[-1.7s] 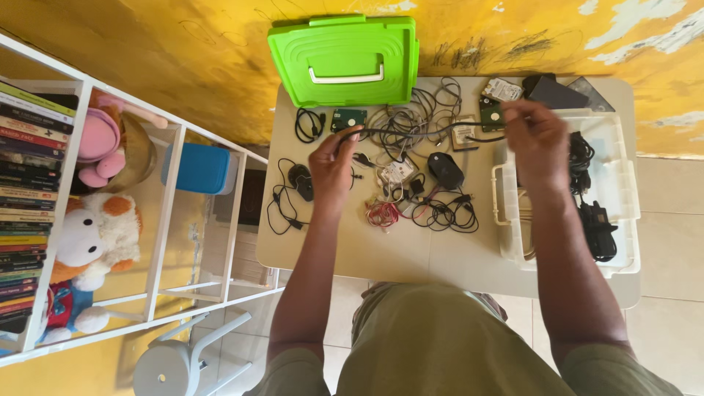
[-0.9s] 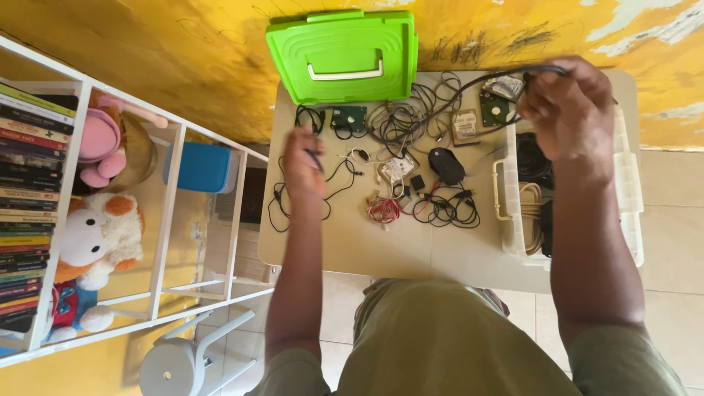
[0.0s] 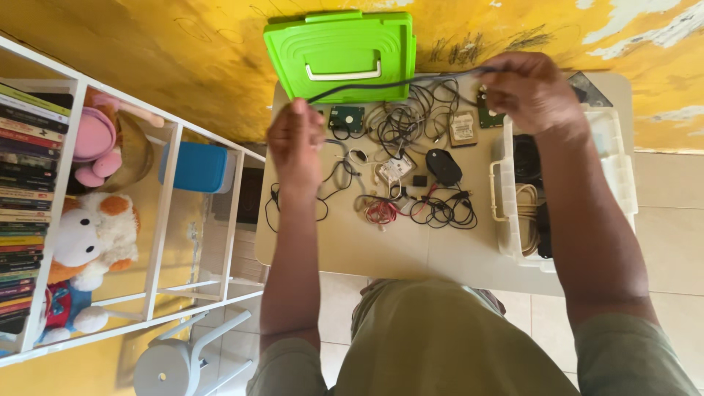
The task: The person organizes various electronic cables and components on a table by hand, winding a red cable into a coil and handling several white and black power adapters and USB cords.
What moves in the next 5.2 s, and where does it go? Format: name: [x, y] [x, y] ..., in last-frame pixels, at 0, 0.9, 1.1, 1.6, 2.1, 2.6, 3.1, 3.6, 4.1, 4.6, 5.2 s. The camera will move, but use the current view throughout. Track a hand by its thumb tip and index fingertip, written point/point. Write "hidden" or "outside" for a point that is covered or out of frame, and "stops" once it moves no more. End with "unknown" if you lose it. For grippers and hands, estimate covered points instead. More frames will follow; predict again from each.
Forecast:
thick black USB cable: [396, 84] [437, 62] [473, 93] [431, 124] [443, 117] [416, 153] [413, 165] [422, 131] [482, 90] [390, 137] [359, 122]
left hand: [302, 109]/[317, 124] [255, 117]/[278, 124] [342, 116]/[355, 128] [392, 138]/[397, 124] [429, 181]/[429, 171] [418, 182]/[428, 177] [407, 157]/[416, 148] [409, 151]/[411, 146] [374, 132]/[378, 140] [357, 70]/[377, 84] [277, 51]/[297, 56]
right hand: [486, 76]/[484, 68] [609, 44]/[602, 46] [561, 48]/[556, 53] [454, 96]/[442, 98] [486, 63]/[471, 64] [434, 111]/[427, 80] [419, 163]/[413, 168] [459, 129]/[448, 145] [653, 52]/[638, 68] [458, 138]/[442, 133] [473, 109]/[464, 115]

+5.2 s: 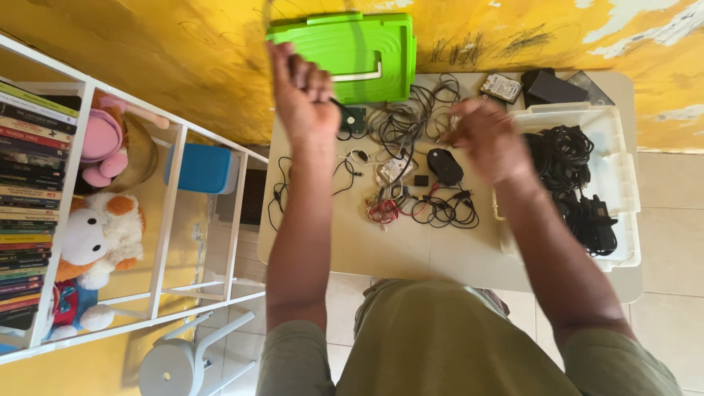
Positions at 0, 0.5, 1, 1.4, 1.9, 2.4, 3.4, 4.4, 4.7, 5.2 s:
thick black USB cable: [357, 119] [406, 100] [467, 75] [492, 77] [441, 96] [415, 91] [374, 114] [420, 138] [430, 108] [461, 104]
left hand: [277, 49]/[297, 54] [231, 70]/[255, 71] [271, 110]/[287, 110] [319, 130]/[330, 132] [422, 128]/[421, 94] [415, 90]/[425, 91] [306, 67]/[325, 67] [389, 123]/[399, 142] [383, 136]/[407, 119] [434, 147]/[436, 132]
right hand: [471, 106]/[462, 112] [549, 78]/[545, 69] [669, 35]/[663, 23] [689, 21]/[669, 3] [504, 46]/[494, 9] [412, 153]/[420, 98] [461, 149]/[456, 141] [506, 128]/[490, 141] [494, 114]/[481, 123] [545, 88]/[523, 107]

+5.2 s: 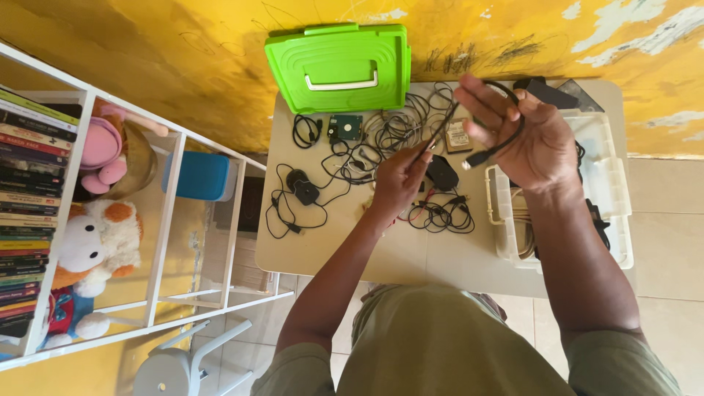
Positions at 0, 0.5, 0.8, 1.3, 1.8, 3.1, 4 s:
thick black USB cable: [453, 112] [439, 157] [435, 162] [442, 168] [490, 132] [453, 169] [438, 166]
left hand: [429, 154]/[430, 139] [437, 178]/[434, 169] [433, 163]/[429, 144] [437, 154]/[445, 152] [448, 163]/[454, 154] [430, 166]/[446, 164] [442, 184]/[431, 188]
right hand: [532, 96]/[511, 114] [449, 162]/[441, 163] [456, 163]/[442, 168] [461, 145]/[455, 172] [536, 109]/[515, 135] [481, 163]/[468, 185] [447, 170]/[437, 175]

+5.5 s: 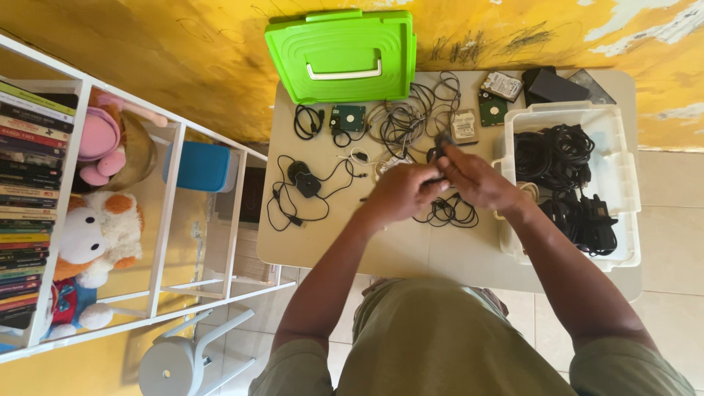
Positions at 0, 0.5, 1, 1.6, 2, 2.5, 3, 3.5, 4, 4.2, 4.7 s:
thick black USB cable: [441, 157] [440, 185] [482, 132] [489, 134] [471, 148] [435, 190] [457, 153] [459, 156] [445, 187] [439, 189] [444, 196]
left hand: [447, 186]/[434, 189] [425, 167]/[407, 175] [437, 166]/[450, 177] [442, 189]/[438, 189] [462, 217]/[455, 215] [431, 185]/[420, 187] [433, 168]/[443, 175] [452, 196]/[445, 201] [440, 198]/[438, 202] [424, 189]/[427, 181] [433, 186]/[443, 171]
right hand: [444, 159]/[435, 159] [448, 184]/[436, 205] [519, 128]/[491, 149] [518, 117]/[498, 136] [489, 127]/[471, 138] [439, 191]/[437, 205] [487, 153]/[464, 166] [452, 165]/[450, 163] [452, 187]/[449, 179] [450, 185]/[451, 200] [458, 182]/[458, 213]

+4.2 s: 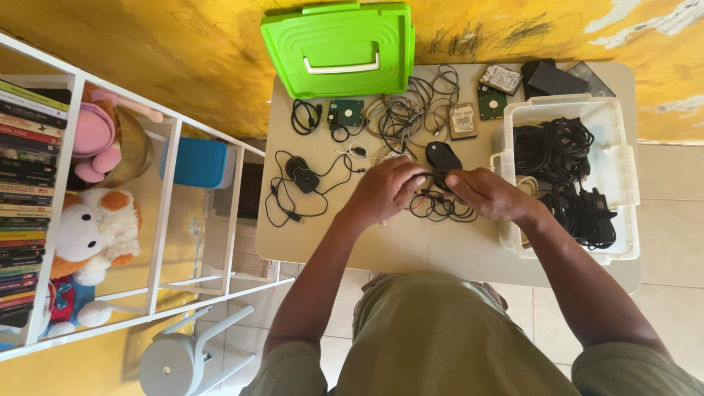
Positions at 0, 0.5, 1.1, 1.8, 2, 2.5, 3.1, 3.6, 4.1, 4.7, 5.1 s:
thick black USB cable: [438, 183] [443, 190] [445, 173] [439, 173] [436, 168] [430, 160] [442, 156] [426, 168] [418, 172] stops
left hand: [423, 183]/[427, 174] [432, 179]/[442, 164] [428, 168]/[435, 164] [421, 166]/[438, 170] [439, 177]/[438, 172] [436, 166]/[427, 157] [426, 182]/[427, 160] [431, 177]/[429, 173] [402, 159]/[405, 179] [414, 164]/[410, 183] [410, 151]/[413, 170]
right hand: [449, 178]/[450, 194] [457, 176]/[457, 207] [461, 159]/[456, 192] [454, 149]/[449, 181] [451, 145]/[441, 173] [440, 144]/[440, 159] [456, 126]/[452, 152] [427, 147]/[434, 169] [442, 146]/[431, 152] [453, 156]/[446, 149] [430, 163]/[431, 152]

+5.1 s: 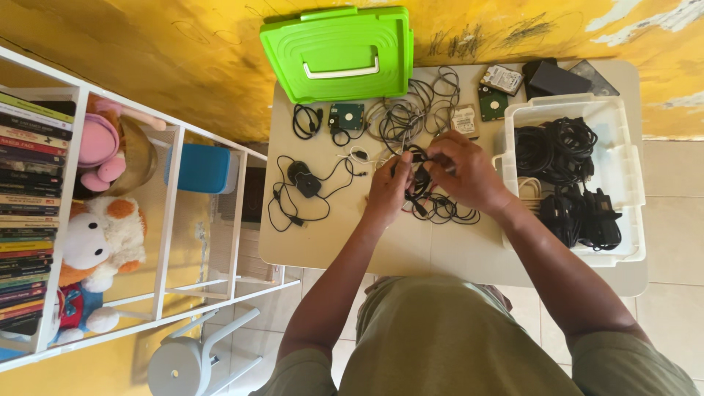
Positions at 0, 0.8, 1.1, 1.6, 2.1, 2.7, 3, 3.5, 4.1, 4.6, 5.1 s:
thick black USB cable: [416, 176] [417, 176] [417, 178] [415, 178] [415, 185] [436, 185] [483, 176] [558, 144] hidden hidden hidden
left hand: [409, 155]/[413, 174] [398, 152]/[404, 174] [401, 155]/[404, 175] [398, 152]/[402, 177] [422, 168]/[414, 181] [436, 174]/[435, 176] [454, 190]/[458, 182] [409, 201]/[407, 202] [394, 211]/[381, 197] [401, 157]/[394, 143] [412, 131]/[412, 124]
right hand: [430, 167]/[430, 157] [437, 192]/[417, 170] [433, 195]/[416, 178] [432, 194]/[422, 185] [434, 202]/[430, 192] [449, 193]/[452, 183] [494, 184]/[498, 175] [553, 146]/[556, 140] [510, 154]/[507, 151] [435, 210]/[438, 209] [445, 205]/[446, 205]

